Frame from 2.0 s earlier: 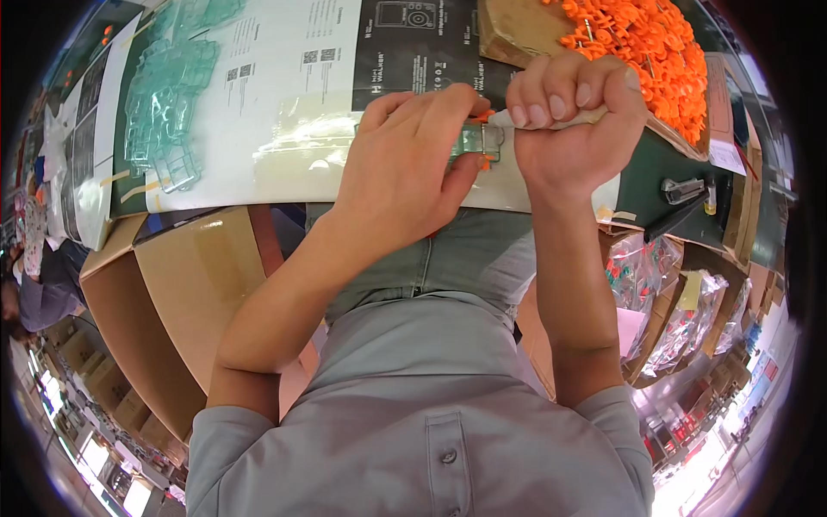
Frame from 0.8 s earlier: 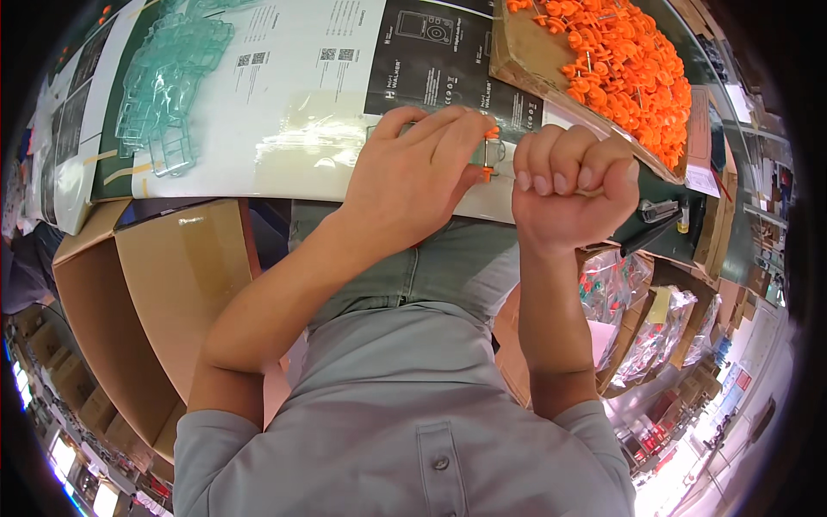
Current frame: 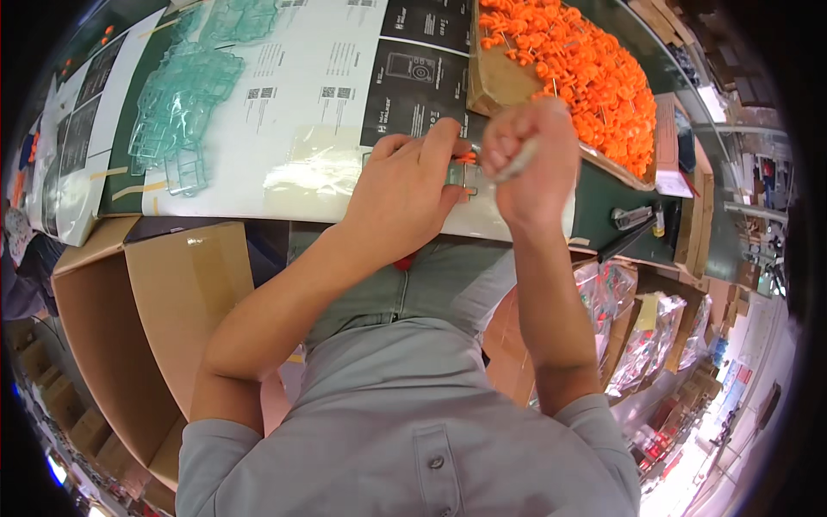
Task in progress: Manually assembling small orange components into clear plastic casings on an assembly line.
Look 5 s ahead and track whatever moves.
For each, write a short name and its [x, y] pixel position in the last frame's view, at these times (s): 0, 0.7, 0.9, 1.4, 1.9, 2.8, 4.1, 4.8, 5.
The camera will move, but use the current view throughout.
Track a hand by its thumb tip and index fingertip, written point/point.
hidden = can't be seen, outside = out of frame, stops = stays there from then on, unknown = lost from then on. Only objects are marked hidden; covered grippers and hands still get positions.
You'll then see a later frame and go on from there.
white applicator tube: [517, 160] [500, 194] [496, 201] [529, 203] [514, 200] [580, 220] [564, 50] [588, 196] [601, 209]
clear green plastic casing: [452, 174] [440, 170] [411, 141] outside hidden hidden hidden hidden hidden
metal axle with orange gears: [465, 176] [435, 156] [427, 150] outside hidden hidden hidden hidden hidden
clear green plastic casing: hidden hidden hidden hidden hidden [376, 86] [452, 181] stops
metal axle with orange gears: hidden hidden hidden hidden hidden hidden [516, 53] [498, 176] [507, 189]
left hand: [457, 193]/[458, 135] [434, 186]/[444, 141] [402, 155]/[432, 103] outside [144, 82]/[128, 48] [370, 143]/[365, 91] [436, 187]/[441, 133] [467, 204]/[477, 115] [481, 218]/[488, 130]
right hand: [543, 96]/[527, 131] [458, 191]/[460, 149] [492, 203]/[493, 178] [519, 202]/[512, 188] [507, 204]/[501, 190] [563, 197]/[559, 197] [534, 42]/[533, 29] [605, 154]/[577, 167] [713, 207]/[673, 234]

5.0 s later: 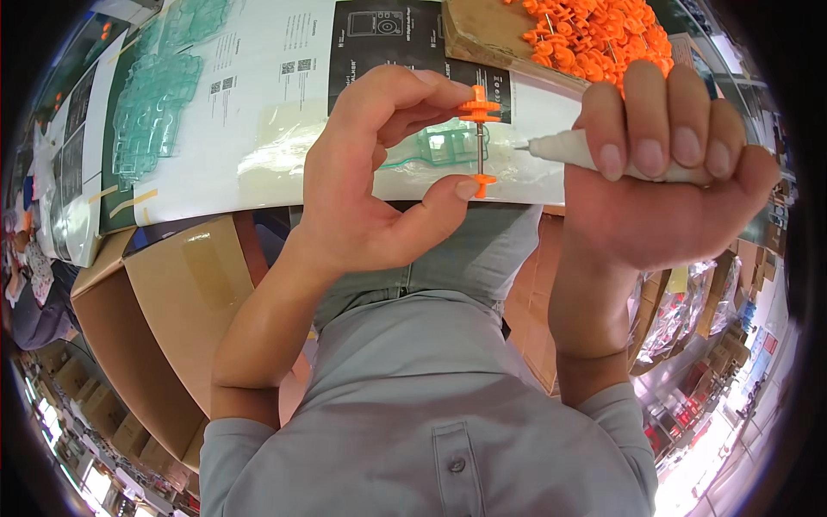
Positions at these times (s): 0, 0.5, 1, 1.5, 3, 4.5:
white applicator tube: [607, 155] [588, 155] [719, 235] [738, 167] [754, 170] [658, 230]
metal axle with orange gears: [481, 141] [488, 156] [389, 145] [372, 141] [382, 140] hidden
thin red brush: hidden hidden hidden [735, 140] [752, 145] [607, 181]
left hand: [459, 180]/[436, 72] [466, 197]/[448, 96] [371, 179]/[347, 106] [358, 167]/[338, 106] [367, 166]/[361, 115] unknown
right hand: [754, 152]/[708, 188] [733, 138]/[700, 180] [766, 223]/[761, 221] [730, 143]/[736, 141] [750, 144]/[752, 142] [695, 216]/[704, 210]

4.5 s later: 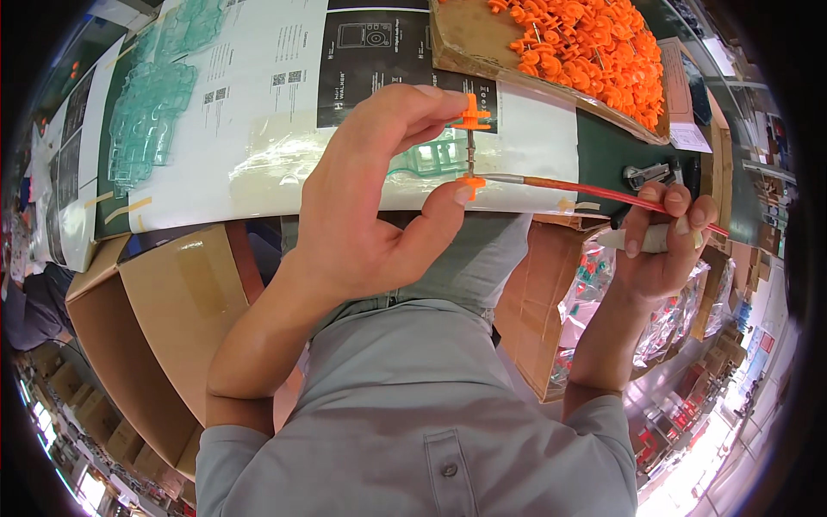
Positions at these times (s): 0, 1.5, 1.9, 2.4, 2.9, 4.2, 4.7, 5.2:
white applicator tube: [646, 239] [646, 239] [647, 244] [709, 237] hidden [562, 187] [552, 189] [549, 183]
clear green plastic casing: [420, 158] [420, 158] [420, 158] [420, 158] [420, 158] [420, 158] [420, 158] [445, 152]
metal axle with orange gears: hidden [471, 159] [468, 168] [442, 160] [431, 157] [481, 196] [452, 159] [457, 149]
thin red brush: [594, 191] [595, 177] [594, 184] [734, 179] [715, 148] stops
right hand: [684, 224]/[694, 218] [682, 221]/[698, 218] [682, 231]/[699, 228] [758, 225]/[761, 222] [745, 194]/[745, 195] [696, 172]/[657, 212] [675, 161]/[637, 195] [653, 151]/[620, 172]

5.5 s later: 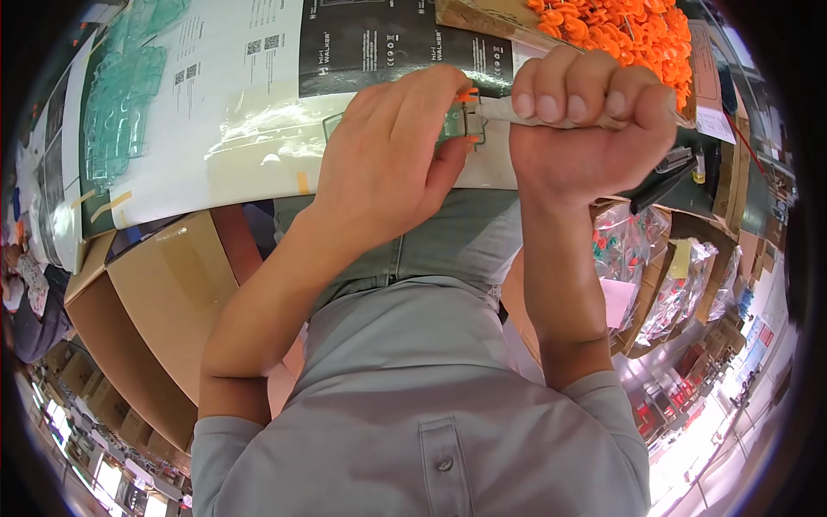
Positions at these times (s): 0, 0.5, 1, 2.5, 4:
white applicator tube: [549, 114] [550, 108] [525, 89] [472, 127] [557, 173]
clear green plastic casing: [451, 123] [448, 124] [452, 122] [461, 111] [324, 0]
metal axle with orange gears: [467, 120] [467, 122] [467, 123] [469, 143] [351, 2]
left hand: [456, 143]/[462, 86] [454, 141]/[464, 78] [446, 140]/[460, 74] [453, 140]/[459, 93] [317, 28]/outside
right hand: [662, 92]/[620, 122] [650, 79]/[617, 108] [598, 10]/[580, 49] [652, 93]/[581, 139] [524, 158]/[526, 134]

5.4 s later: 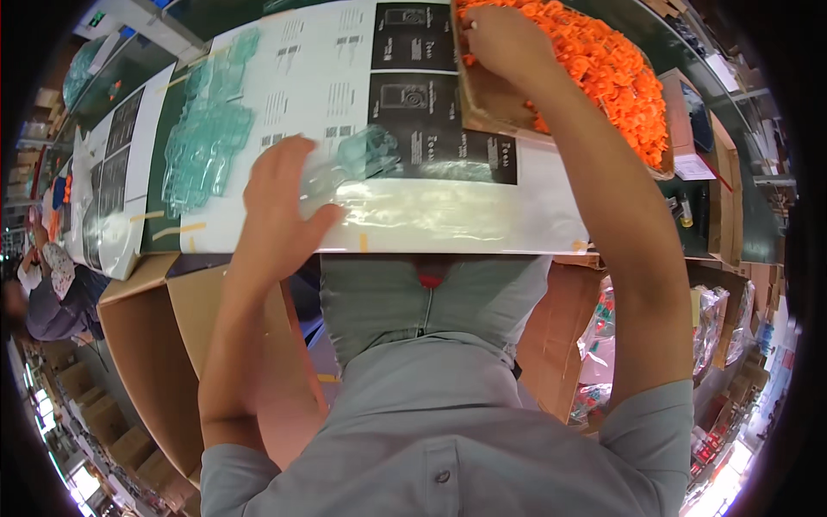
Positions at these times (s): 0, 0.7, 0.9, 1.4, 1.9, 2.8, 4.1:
white applicator tube: hidden [564, 137] [565, 179] [550, 204] [581, 224] [557, 222] [532, 207]
clear green plastic casing: [351, 162] [450, 194] [455, 214] [442, 216] [442, 216] [442, 216] [462, 218]
metal axle with orange gears: hidden [506, 131] [506, 168] [488, 200] [485, 215] [490, 232] [475, 217]
left hand: [328, 200]/[315, 146] [442, 236]/[453, 210] [454, 236]/[465, 209] [461, 222]/[471, 166] [464, 235]/[474, 170] [466, 249]/[478, 190] [466, 232]/[477, 193]
right hand: [465, 30]/[473, 28] [526, 111]/[532, 104] [522, 150]/[528, 134] [502, 184]/[508, 168] [672, 176]/[645, 209] [671, 190]/[629, 221] [604, 169]/[566, 190]

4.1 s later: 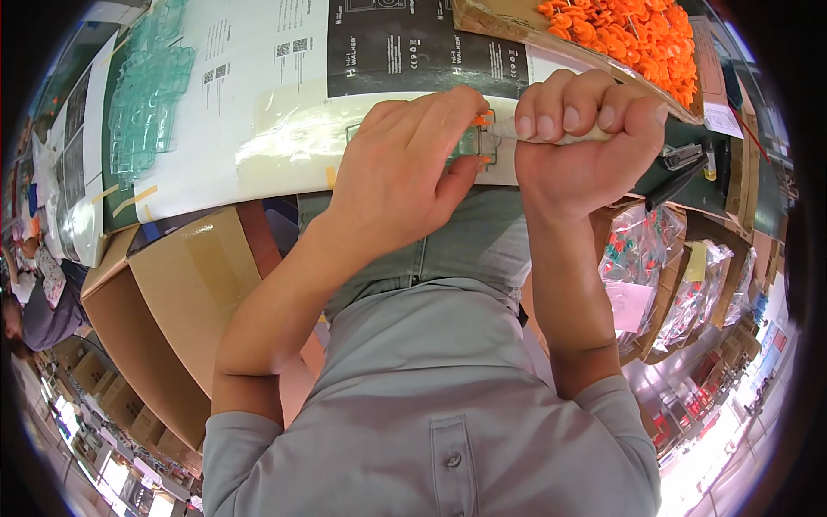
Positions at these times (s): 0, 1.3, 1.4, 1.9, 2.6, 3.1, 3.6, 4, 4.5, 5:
white applicator tube: [558, 131] [563, 131] [564, 155] [499, 147] [537, 148] [553, 148] [556, 110] [535, 104] [555, 109] [555, 156]
clear green plastic casing: [463, 141] [482, 138] [481, 139] [485, 134] [450, 136] [449, 136] [453, 137] stops
left hand: [467, 158]/[483, 109] [462, 156]/[473, 103] [462, 156]/[473, 107] [468, 158]/[472, 112] [448, 163]/[446, 107] [452, 166]/[449, 108] [453, 172]/[454, 109] [452, 173]/[456, 109] [455, 168]/[455, 105] [460, 172]/[458, 106]
right hand: [655, 97]/[605, 114] [639, 70]/[605, 103] [676, 117]/[617, 143] [610, 103]/[562, 144] [486, 146]/[483, 97] [508, 136]/[509, 105] [644, 53]/[612, 85] [608, 11]/[587, 56] [517, 97]/[504, 77] [503, 156]/[500, 105]

